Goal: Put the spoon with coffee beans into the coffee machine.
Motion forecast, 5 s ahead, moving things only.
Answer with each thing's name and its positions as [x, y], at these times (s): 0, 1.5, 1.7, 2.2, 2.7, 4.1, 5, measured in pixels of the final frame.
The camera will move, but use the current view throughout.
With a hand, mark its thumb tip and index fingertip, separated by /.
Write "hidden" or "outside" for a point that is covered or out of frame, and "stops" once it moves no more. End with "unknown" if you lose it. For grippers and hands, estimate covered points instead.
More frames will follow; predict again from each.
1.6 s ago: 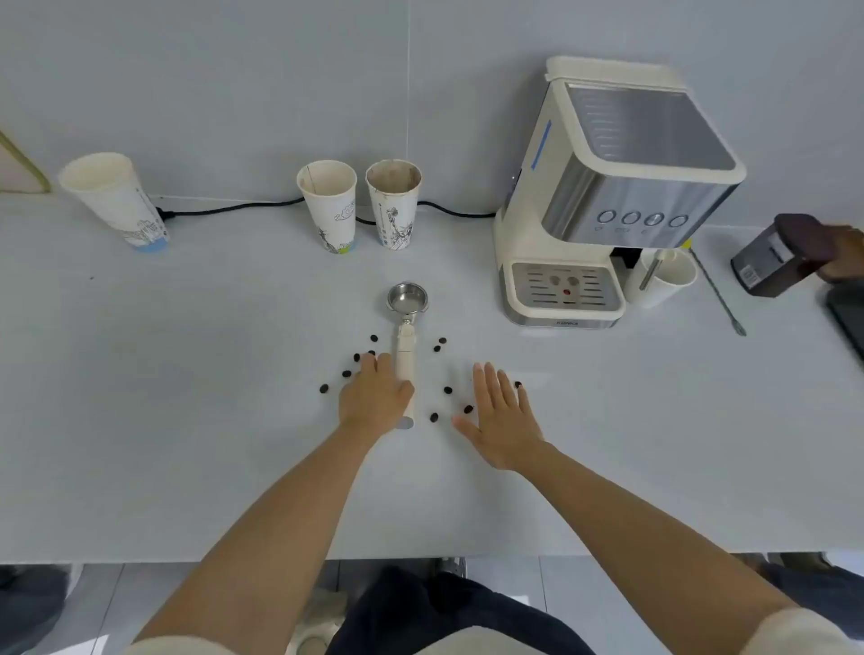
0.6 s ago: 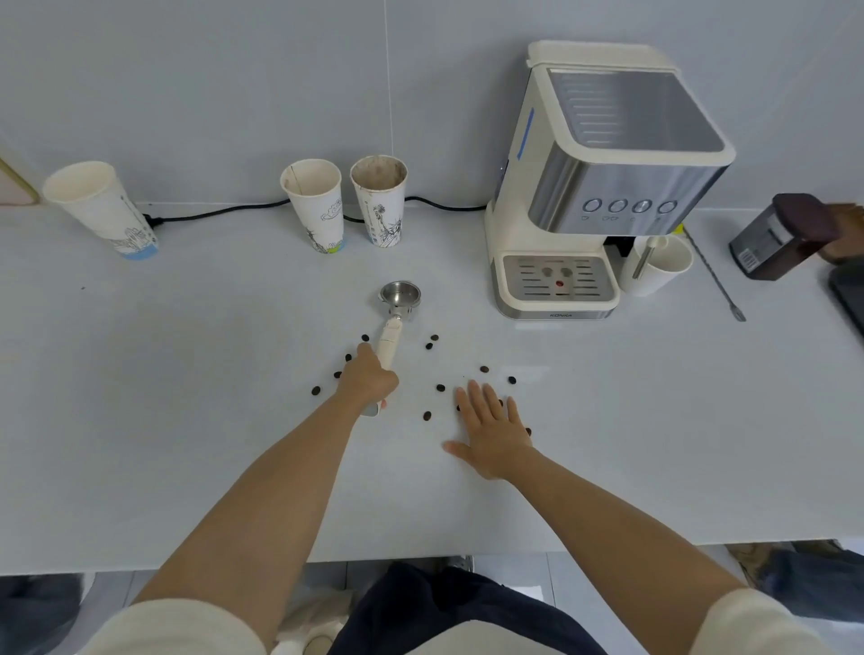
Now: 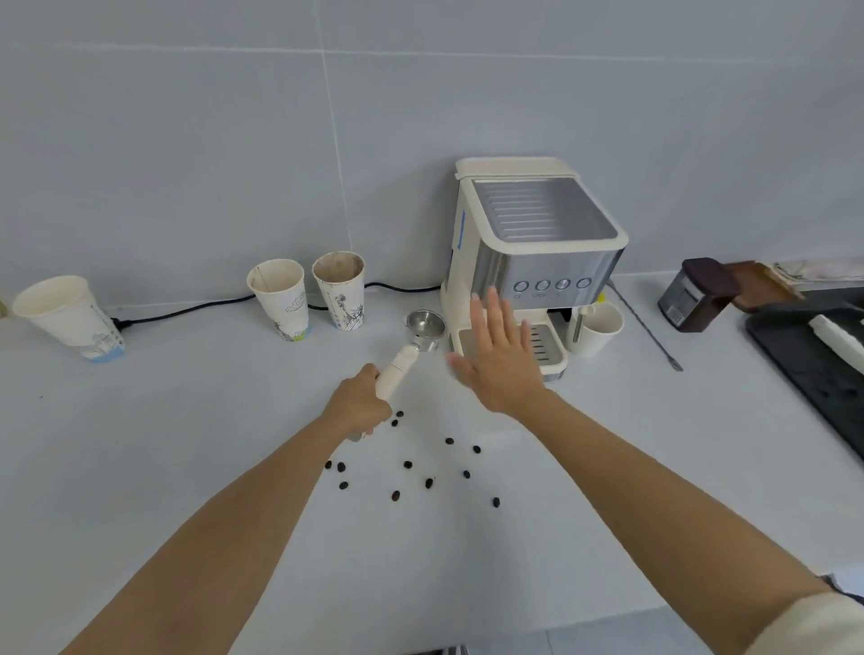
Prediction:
portafilter spoon with cream handle: [398, 369] [477, 324] [482, 325] [484, 324] [474, 320] [529, 331] [523, 348]
left hand: [382, 412]/[382, 387] [463, 349]/[471, 326] [471, 351]/[477, 325] [473, 351]/[478, 326] [462, 343]/[468, 318] [546, 371]/[538, 358] [405, 310]/[379, 267]
right hand: [446, 347]/[476, 293] [526, 254]/[542, 218] [526, 254]/[542, 217] [528, 252]/[543, 217] [526, 253]/[543, 217] [525, 253]/[540, 219] [452, 283]/[482, 233]

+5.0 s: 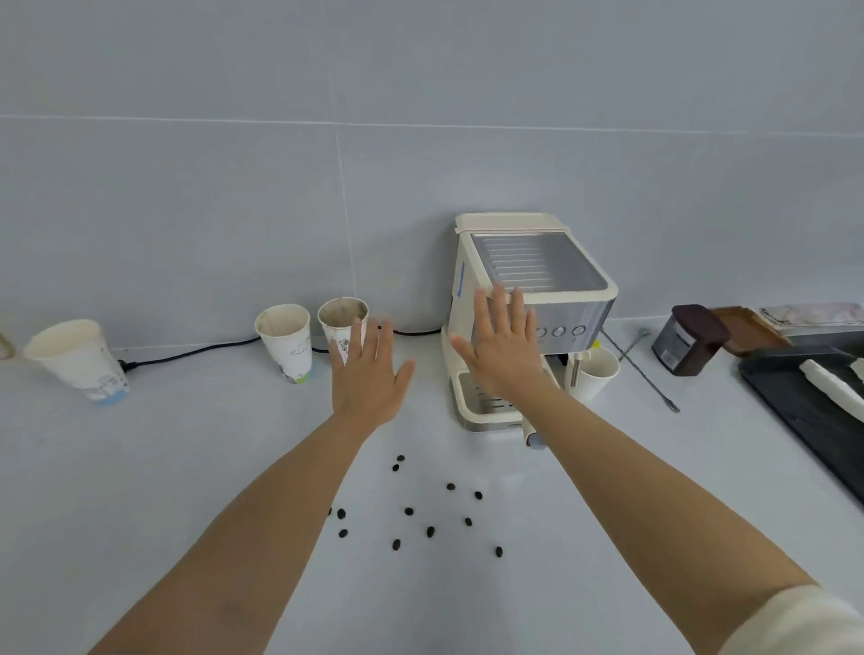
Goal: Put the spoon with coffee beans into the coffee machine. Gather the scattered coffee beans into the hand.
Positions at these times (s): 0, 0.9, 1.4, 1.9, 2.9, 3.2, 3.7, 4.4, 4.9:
dark coffee beans: [413, 511] [413, 511] [413, 511] [356, 501] [344, 472] [365, 476] [369, 487] [376, 504] [371, 511]
left hand: [409, 355]/[384, 314] [310, 524]/[273, 481] [309, 563]/[256, 524] [359, 565]/[305, 497] [362, 500]/[345, 448] [386, 504]/[371, 455] [397, 520]/[370, 469] [334, 507]/[348, 501] [295, 554]/[343, 548]
right hand: [454, 330]/[481, 284] [431, 510]/[453, 453] [457, 569]/[492, 511] [421, 539]/[447, 479] [370, 492]/[389, 447] [373, 488]/[383, 447] [356, 518]/[371, 473] [383, 550]/[395, 485] [364, 516]/[373, 499]

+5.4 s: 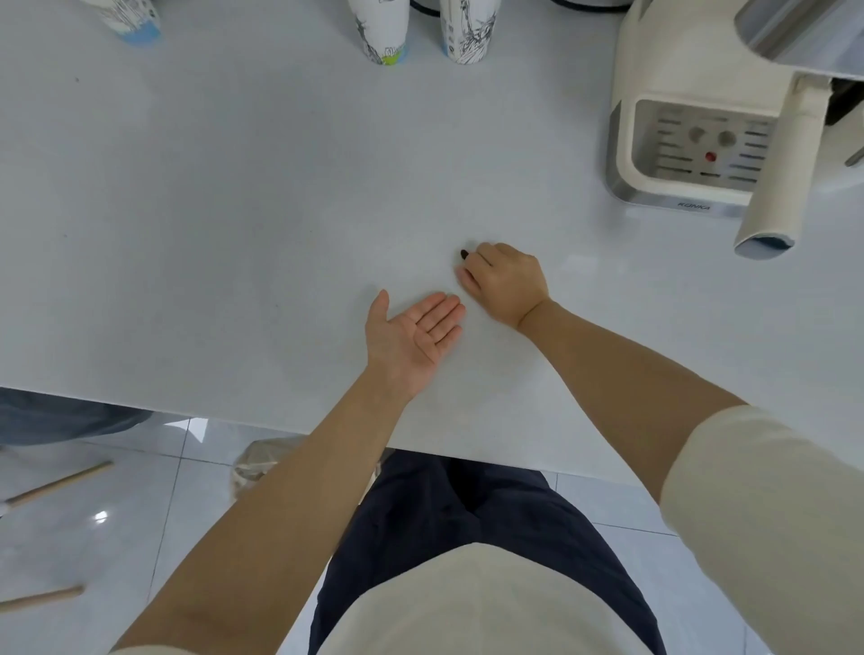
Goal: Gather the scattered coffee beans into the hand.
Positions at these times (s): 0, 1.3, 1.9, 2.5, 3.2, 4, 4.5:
dark coffee beans: [473, 261] hidden hidden [436, 320] [423, 345] [408, 356] [417, 353]
left hand: [391, 289]/[449, 300] [467, 285]/[513, 282] [468, 282]/[506, 268] [425, 293]/[472, 291] [417, 314]/[459, 315] [399, 325]/[444, 325] [410, 322]/[456, 322]
right hand: [463, 263]/[482, 282] [443, 272]/[480, 320] [453, 270]/[469, 305] [492, 267]/[501, 257] [487, 354]/[530, 323] [450, 278]/[453, 241] [481, 280]/[490, 304]

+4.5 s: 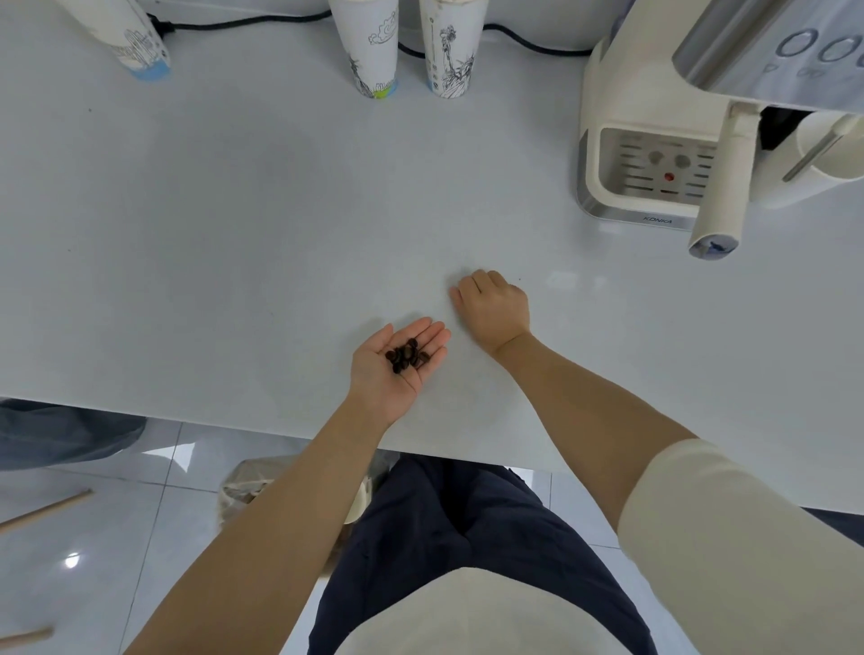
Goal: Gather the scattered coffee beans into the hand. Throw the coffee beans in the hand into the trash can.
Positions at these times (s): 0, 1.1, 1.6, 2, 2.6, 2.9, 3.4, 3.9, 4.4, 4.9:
dark coffee beans: [406, 355] [407, 363] [416, 354] [449, 346] [452, 360] [445, 371] [418, 375] [385, 376] [283, 411] [234, 543]
left hand: [399, 326]/[443, 325] [399, 331]/[443, 333] [410, 325]/[452, 329] [450, 312]/[474, 313] [458, 323]/[480, 323] [437, 339]/[479, 344] [411, 342]/[451, 345] [376, 344]/[415, 341] [262, 380]/[289, 367] [207, 527]/[206, 503]
right hand: [466, 288]/[475, 310] [457, 269]/[477, 315] [459, 284]/[480, 324] [446, 263]/[468, 322] [447, 295]/[465, 335] [519, 263]/[518, 279] [497, 337]/[496, 340] [436, 340]/[435, 336] [291, 371]/[279, 378] [208, 508]/[203, 555]

